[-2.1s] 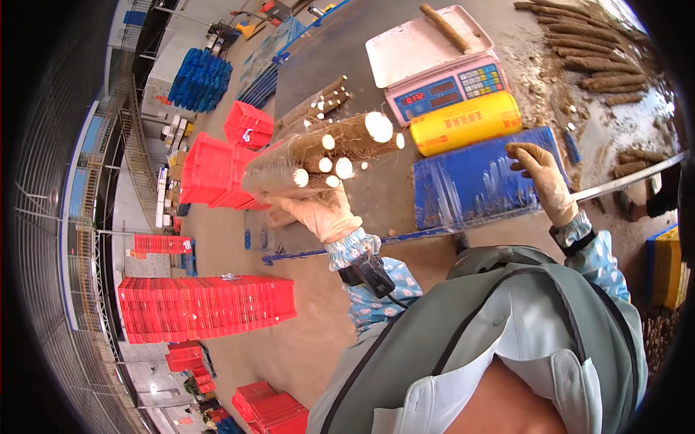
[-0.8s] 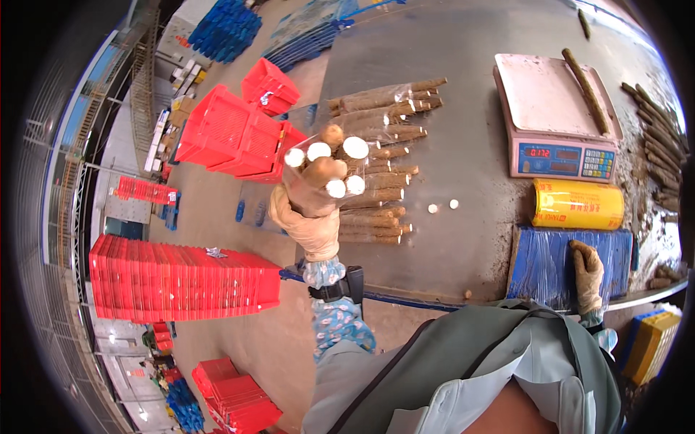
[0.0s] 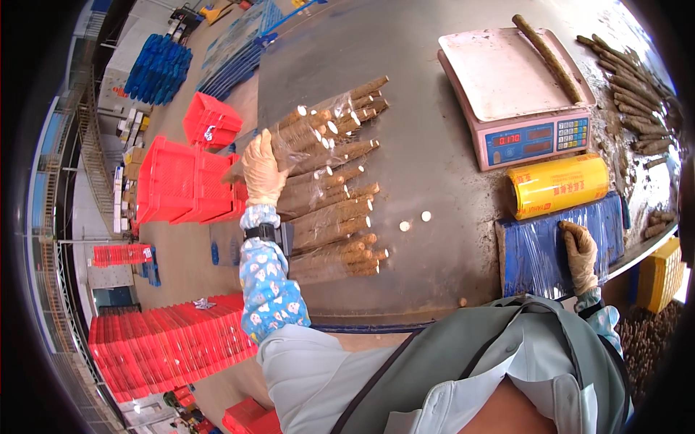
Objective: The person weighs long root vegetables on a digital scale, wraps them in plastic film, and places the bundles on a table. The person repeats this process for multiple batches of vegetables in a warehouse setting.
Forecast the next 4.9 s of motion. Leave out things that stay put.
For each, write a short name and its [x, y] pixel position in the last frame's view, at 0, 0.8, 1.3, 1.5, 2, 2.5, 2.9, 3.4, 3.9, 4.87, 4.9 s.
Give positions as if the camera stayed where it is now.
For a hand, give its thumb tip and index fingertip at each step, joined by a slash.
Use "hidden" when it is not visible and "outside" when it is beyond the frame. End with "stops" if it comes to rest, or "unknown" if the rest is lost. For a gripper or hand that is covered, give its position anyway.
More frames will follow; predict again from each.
film-wrapped bundle of yams: [280, 146] [312, 106] [312, 108] [316, 107] [306, 133] [313, 114] [320, 112] stops
bunch of unwrapped brown yams: [643, 125] [643, 125] [643, 125] [643, 125] [643, 125] [643, 125] [643, 125] [643, 125] [643, 125] [655, 152] [657, 152]
left hand: [290, 164]/[266, 130] [305, 123]/[289, 89] [305, 128]/[299, 94] [308, 126]/[301, 99] [292, 124]/[292, 120] [296, 97]/[293, 97] [302, 101]/[292, 91] [504, 144]/[512, 128] [646, 142]/[640, 119] [659, 157]/[649, 151] [661, 158]/[651, 152]
right hand: [568, 234]/[566, 227] [564, 234]/[562, 224] [567, 234]/[564, 225] [565, 233]/[563, 224] [566, 234]/[564, 225] [566, 234]/[564, 225] [561, 232]/[559, 223] [599, 231]/[592, 215] [654, 157]/[646, 163] [656, 152]/[653, 160] [658, 152]/[654, 160]

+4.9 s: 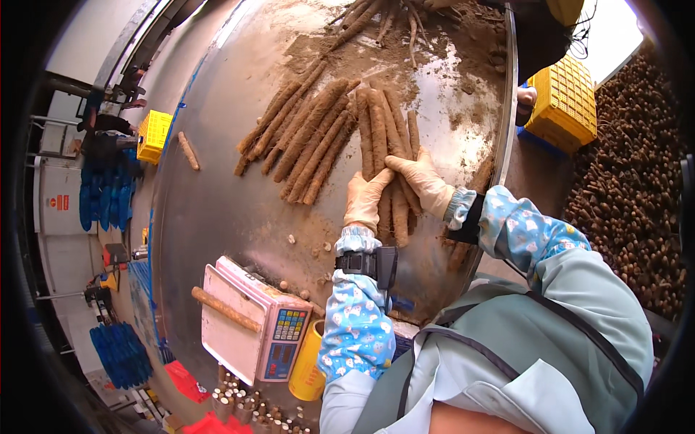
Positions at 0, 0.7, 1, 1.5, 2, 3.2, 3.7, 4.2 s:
bunch of unwrapped brown yams: [386, 157] [242, 296] [217, 338] [230, 332] stops
slender brown yam: [414, 133] [414, 133] [414, 133] [414, 133] [414, 133] [386, 149] [226, 294] [227, 304]
left hand: [390, 167]/[383, 165] [254, 313]/[246, 289] [226, 342]/[223, 330] [232, 346]/[227, 337] [238, 361]/[233, 352] [271, 406]/[264, 389] [294, 421]/[288, 408] [292, 419]/[287, 405]
right hand: [386, 157]/[403, 146] [252, 313]/[243, 279] [217, 344]/[211, 327] [235, 330]/[225, 312] [242, 316]/[237, 308] [378, 176]/[387, 167] [243, 306]/[239, 289] [238, 305]/[235, 290]

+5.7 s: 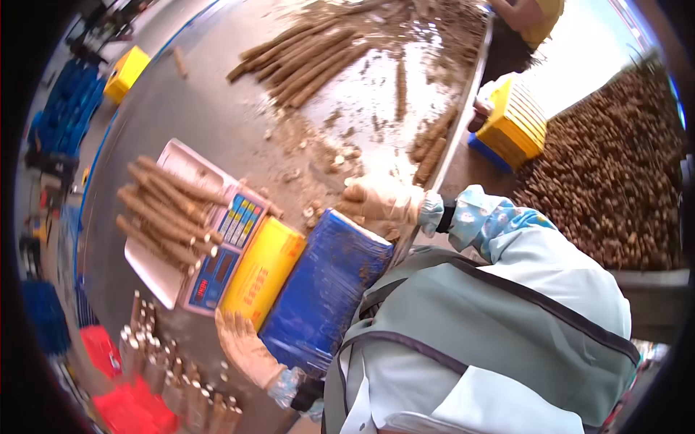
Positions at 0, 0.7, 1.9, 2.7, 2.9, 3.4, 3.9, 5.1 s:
bunch of unwrapped brown yams: [165, 222] [165, 222] [165, 222] [165, 222] [170, 219] [152, 234] [326, 295] [310, 291]
slender brown yam: [185, 184] [185, 184] [185, 184] [185, 184] [187, 191] [148, 197] hidden hidden
short yam piece: [352, 195] [425, 113] hidden hidden hidden hidden hidden hidden
left hand: [222, 334]/[218, 313] [224, 330]/[219, 307] [192, 340]/[188, 324] [136, 222]/[139, 242] [144, 204]/[155, 217] [139, 232]/[150, 209] [325, 311]/[308, 258] [334, 319]/[282, 280]
right hand: [345, 209]/[353, 207] [423, 116]/[431, 113] [169, 155]/[176, 155] [163, 165]/[175, 163] [147, 186]/[157, 189] [157, 224]/[157, 214] [327, 304]/[308, 303] [377, 91]/[380, 96]

